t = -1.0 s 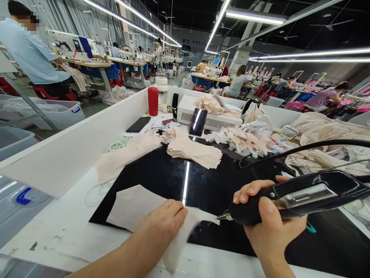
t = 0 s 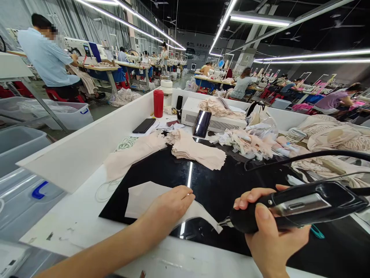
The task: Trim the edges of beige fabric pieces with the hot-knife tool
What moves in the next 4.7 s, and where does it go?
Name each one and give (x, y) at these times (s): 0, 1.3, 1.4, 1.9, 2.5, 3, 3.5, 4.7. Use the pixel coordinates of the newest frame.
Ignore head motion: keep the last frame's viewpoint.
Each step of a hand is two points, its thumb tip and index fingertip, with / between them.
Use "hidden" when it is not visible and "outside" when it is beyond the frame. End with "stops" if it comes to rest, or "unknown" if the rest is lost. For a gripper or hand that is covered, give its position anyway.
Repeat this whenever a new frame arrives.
black hot-knife tool: (295, 208) (298, 219) (298, 218) (289, 210) (265, 190) (255, 185) (249, 179) (251, 199)
left hand: (176, 205)/(192, 203) (199, 241)/(199, 218) (200, 245)/(203, 217) (203, 258)/(205, 222) (203, 258)/(205, 221) (202, 259)/(205, 221) (202, 262)/(205, 222) (190, 247)/(190, 222)
right hand: (254, 199)/(275, 188) (257, 206)/(281, 195) (257, 206)/(281, 195) (255, 201)/(276, 188) (234, 187)/(251, 176) (229, 183)/(245, 173) (221, 179)/(236, 168) (221, 196)/(241, 182)

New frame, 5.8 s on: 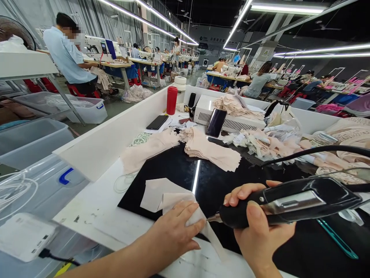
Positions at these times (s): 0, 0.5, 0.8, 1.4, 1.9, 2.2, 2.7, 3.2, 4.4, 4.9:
black hot-knife tool: (286, 203) (273, 193) (271, 192) (266, 179) (260, 177) (266, 183) (280, 181) (297, 212) (290, 209) (292, 210)
beige fabric piece: (172, 202) (171, 201) (171, 200) (170, 200) (170, 200) (170, 200) (184, 214) (182, 201) (174, 202) (173, 200)
left hand: (200, 251)/(204, 221) (199, 251)/(203, 220) (199, 250)/(204, 220) (196, 252)/(203, 222) (196, 252)/(203, 222) (198, 251)/(203, 221) (172, 206)/(187, 208) (183, 217)/(182, 204) (198, 228)/(205, 227) (199, 229)/(203, 220)
right hand: (247, 196)/(267, 185) (239, 188)/(258, 177) (236, 186)/(255, 177) (233, 177)/(252, 168) (230, 176)/(249, 168) (232, 180)/(251, 171) (246, 177)/(267, 169) (260, 208)/(276, 190) (252, 204)/(269, 190) (250, 204)/(269, 189)

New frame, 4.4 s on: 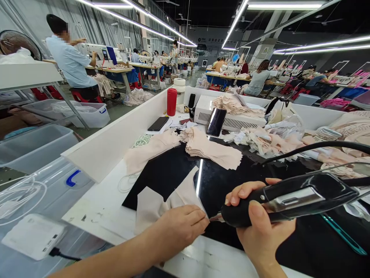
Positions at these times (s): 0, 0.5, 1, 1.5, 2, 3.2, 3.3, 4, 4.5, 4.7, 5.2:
black hot-knife tool: (286, 201) (288, 201) (284, 201) (274, 188) (266, 187) (258, 178) (257, 177) (262, 185) stops
beige fabric piece: (176, 201) (175, 199) (175, 196) (172, 196) (172, 196) (171, 195) (171, 195) (188, 228) stops
left hand: (200, 225)/(207, 224) (201, 227)/(205, 217) (199, 228)/(203, 218) (199, 230)/(202, 217) (199, 232)/(201, 218) (199, 230)/(201, 218) (199, 229)/(201, 217) (194, 218)/(193, 219) (190, 223)/(193, 211) stops
right hand: (250, 197)/(266, 183) (248, 197)/(266, 183) (247, 198)/(265, 182) (240, 184)/(260, 172) (231, 183)/(250, 172) (228, 175)/(248, 165) (225, 175)/(245, 166) (230, 184)/(247, 172) (228, 185)/(247, 173) (229, 186)/(247, 173) (227, 183)/(245, 170)

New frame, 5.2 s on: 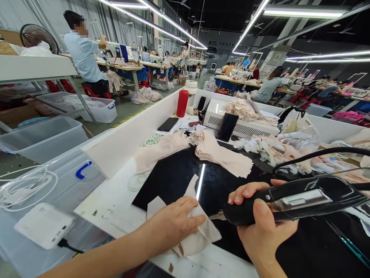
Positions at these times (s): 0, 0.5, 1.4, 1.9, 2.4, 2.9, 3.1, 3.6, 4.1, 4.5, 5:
black hot-knife tool: (292, 200) (279, 193) (278, 194) (278, 195) (277, 192) (266, 185) (263, 181) (264, 183) (264, 183) (265, 187) (256, 182)
beige fabric piece: (195, 235) (195, 235) (185, 239) (186, 239) (185, 239) (185, 238) (184, 239) (188, 244) (186, 241) stops
left hand: (198, 229)/(203, 217) (199, 227)/(204, 217) (198, 215)/(196, 213) (192, 218)/(198, 212) (190, 222)/(200, 215) (191, 220)/(199, 214) (190, 221)/(199, 214) (194, 224)/(198, 213) (189, 210)/(193, 207) (184, 215)/(193, 210) (185, 216)/(194, 210)
right hand: (252, 193)/(271, 182) (240, 187)/(261, 178) (242, 190)/(261, 178) (242, 189)/(261, 179) (241, 186)/(260, 177) (231, 178)/(251, 171) (229, 176)/(251, 168) (228, 179)/(248, 170) (230, 181)/(248, 172) (228, 182)/(248, 172) (221, 175)/(240, 166)

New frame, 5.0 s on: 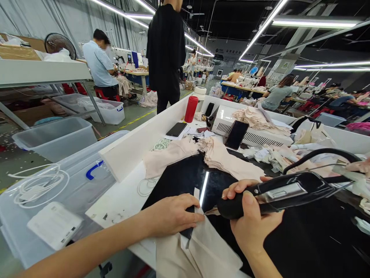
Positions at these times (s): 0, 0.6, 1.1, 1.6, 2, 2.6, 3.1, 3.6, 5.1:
black hot-knife tool: (275, 195) (266, 186) (261, 182) (287, 183) (323, 188) outside stops
beige fabric piece: (198, 252) (198, 249) (198, 247) (199, 256) (201, 269) outside hidden (217, 231) (231, 203)
left hand: (196, 226)/(205, 221) (196, 225)/(203, 219) (197, 225)/(204, 218) (194, 207)/(203, 201) (199, 204)/(203, 198) (216, 213)/(214, 211) (234, 214)/(226, 204) (184, 189)/(187, 189) (200, 171)/(196, 171)
right hand: (241, 187)/(261, 179) (236, 179)/(256, 173) (231, 176)/(249, 171) (259, 177)/(280, 174) (315, 194)/(308, 195) (255, 217)/(239, 207) (241, 255)/(226, 247) (220, 211)/(217, 202) (236, 200)/(243, 204)

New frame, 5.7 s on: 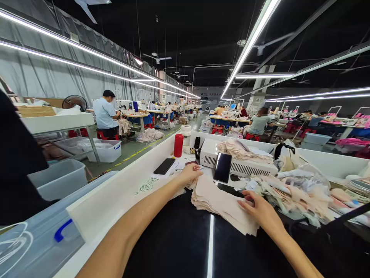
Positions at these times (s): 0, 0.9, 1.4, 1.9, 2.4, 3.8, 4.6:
beige fabric piece: (158, 196) (162, 195) outside outside outside outside outside
left hand: (204, 170)/(202, 169) (158, 195)/(160, 197) (174, 254)/(171, 256) (165, 261)/(164, 251) unknown
right hand: (240, 199)/(241, 197) (190, 243)/(191, 237) (184, 242)/(190, 233) (189, 269)/(194, 261) outside/(183, 251) outside unknown

